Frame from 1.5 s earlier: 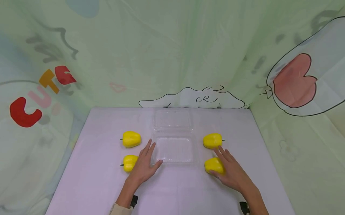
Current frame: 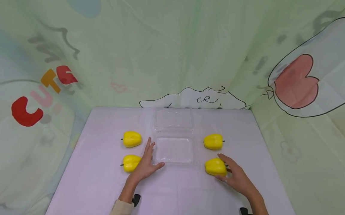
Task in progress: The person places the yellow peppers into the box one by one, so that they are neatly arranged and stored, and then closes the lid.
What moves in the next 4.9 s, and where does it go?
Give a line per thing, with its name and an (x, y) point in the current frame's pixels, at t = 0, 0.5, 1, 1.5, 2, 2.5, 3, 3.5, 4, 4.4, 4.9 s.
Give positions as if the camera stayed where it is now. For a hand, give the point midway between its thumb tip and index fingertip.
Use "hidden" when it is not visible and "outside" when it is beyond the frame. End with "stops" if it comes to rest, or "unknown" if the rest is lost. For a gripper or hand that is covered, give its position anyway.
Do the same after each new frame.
yellow bell pepper: (216, 167) (216, 167) (216, 167) (216, 166) (214, 162) (208, 160) (205, 158) (202, 157) (198, 155) (195, 154) (190, 154)
right hand: (225, 165) (224, 165) (224, 165) (224, 164) (222, 160) (217, 159) (213, 157) (211, 156) (207, 154) (204, 153) (199, 153)

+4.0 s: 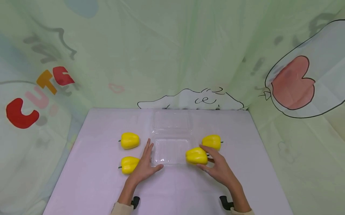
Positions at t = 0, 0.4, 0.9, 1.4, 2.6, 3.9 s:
yellow bell pepper: (197, 156) (194, 155) (189, 155) (186, 156) (184, 155) (183, 156)
right hand: (205, 155) (203, 154) (198, 154) (196, 155) (193, 155) (193, 154)

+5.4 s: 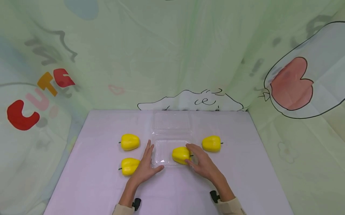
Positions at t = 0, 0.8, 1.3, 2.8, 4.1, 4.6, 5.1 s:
yellow bell pepper: (211, 143) (211, 143) (211, 143) (211, 144) (210, 143) (209, 140) (200, 140)
right hand: (194, 153) (218, 141) (221, 141) (221, 143) (220, 142) (218, 139) (210, 139)

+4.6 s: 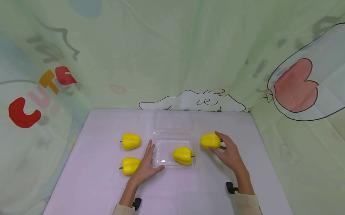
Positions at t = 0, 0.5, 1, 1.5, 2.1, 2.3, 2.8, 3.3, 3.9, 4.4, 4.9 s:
yellow bell pepper: (210, 141) (202, 141) (195, 141) (192, 140) (188, 138) (187, 139) (185, 139) stops
right hand: (220, 140) (211, 140) (205, 140) (202, 138) (197, 137) (196, 138) (194, 138) stops

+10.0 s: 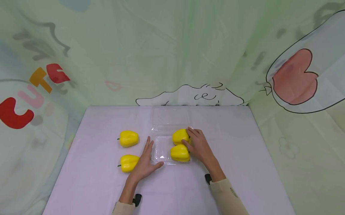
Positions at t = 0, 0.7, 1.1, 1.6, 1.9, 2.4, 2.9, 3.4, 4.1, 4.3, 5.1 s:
left hand: (167, 151) (166, 151) (166, 151) (166, 151) (166, 151) (166, 151) (148, 151) (133, 161) (134, 162) (135, 161) (137, 159)
right hand: (192, 135) (196, 150) (195, 154) stops

